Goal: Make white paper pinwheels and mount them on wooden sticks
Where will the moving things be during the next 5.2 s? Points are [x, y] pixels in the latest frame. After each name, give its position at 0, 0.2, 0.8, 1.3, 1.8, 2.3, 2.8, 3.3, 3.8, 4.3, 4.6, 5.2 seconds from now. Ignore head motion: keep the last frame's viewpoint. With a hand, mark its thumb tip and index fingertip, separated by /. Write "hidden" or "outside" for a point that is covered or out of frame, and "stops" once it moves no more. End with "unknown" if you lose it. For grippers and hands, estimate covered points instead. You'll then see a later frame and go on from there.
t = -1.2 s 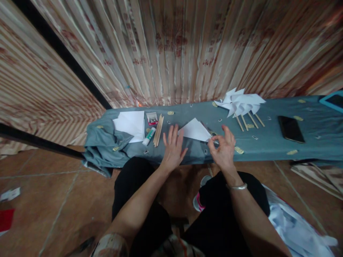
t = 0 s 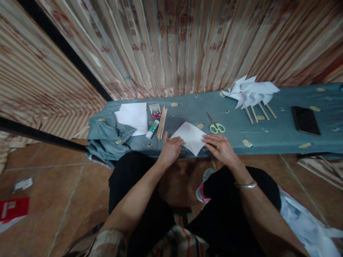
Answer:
white square paper sheet: [190, 137] [189, 134] [189, 131] stops
left hand: [182, 144]/[186, 144] [182, 143]/[184, 143] [179, 136]/[178, 130] [192, 148]/[194, 136] [194, 150]/[193, 135] [194, 149]/[192, 134] [195, 149]/[192, 135] [195, 150]/[191, 135] [194, 150]/[191, 135] [193, 150]/[191, 134] [190, 150]/[190, 135] [173, 157]/[174, 141]
right hand: [205, 144]/[202, 142] [204, 142]/[201, 143] [203, 132]/[202, 134] [201, 131]/[201, 134] [201, 131]/[201, 133] [201, 130]/[201, 132] [201, 130]/[202, 132] [194, 135]/[202, 125] [194, 137]/[200, 126] [208, 139]/[204, 131] [200, 144]/[193, 138] [199, 143]/[193, 138]

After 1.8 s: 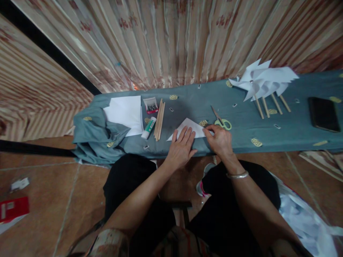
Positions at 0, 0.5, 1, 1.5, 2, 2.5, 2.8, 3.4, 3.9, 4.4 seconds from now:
left hand: [197, 150]/[195, 133] [196, 150]/[194, 133] [197, 150]/[194, 133] [198, 151]/[193, 133] [196, 150]/[193, 133] [195, 150]/[192, 133] [192, 150]/[192, 133] [173, 158]/[173, 141] [174, 162]/[169, 145] [177, 160]/[170, 143]
right hand: [205, 129]/[204, 130] [204, 128]/[204, 129] [204, 128]/[205, 130] [197, 134]/[205, 122] [196, 136]/[203, 123] [213, 139]/[208, 129] [203, 143]/[194, 136] [202, 143]/[195, 136] [207, 137]/[212, 126] [207, 135]/[205, 132]

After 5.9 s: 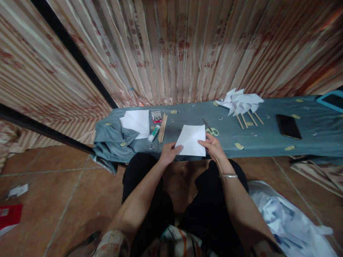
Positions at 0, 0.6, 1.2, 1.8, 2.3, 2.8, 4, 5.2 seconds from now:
white square paper sheet: [191, 141] [197, 142] [183, 121] [175, 118] [173, 117] [177, 119] [178, 120] [180, 122]
green-handled scissors: [210, 129] [210, 129] [208, 130] [206, 127] [199, 140] [197, 142] stops
left hand: [184, 146]/[183, 146] [188, 143]/[186, 149] [177, 125]/[176, 125] [170, 122]/[169, 120] [168, 122]/[166, 120] [171, 124]/[170, 122] [171, 124]/[170, 123] [172, 126]/[171, 125]
right hand: [197, 141]/[198, 133] [201, 147]/[204, 137] [210, 133]/[212, 132] [208, 130]/[207, 128] [199, 141]/[191, 142] [196, 144]/[191, 145] [195, 146]/[189, 146] [193, 146]/[189, 146]

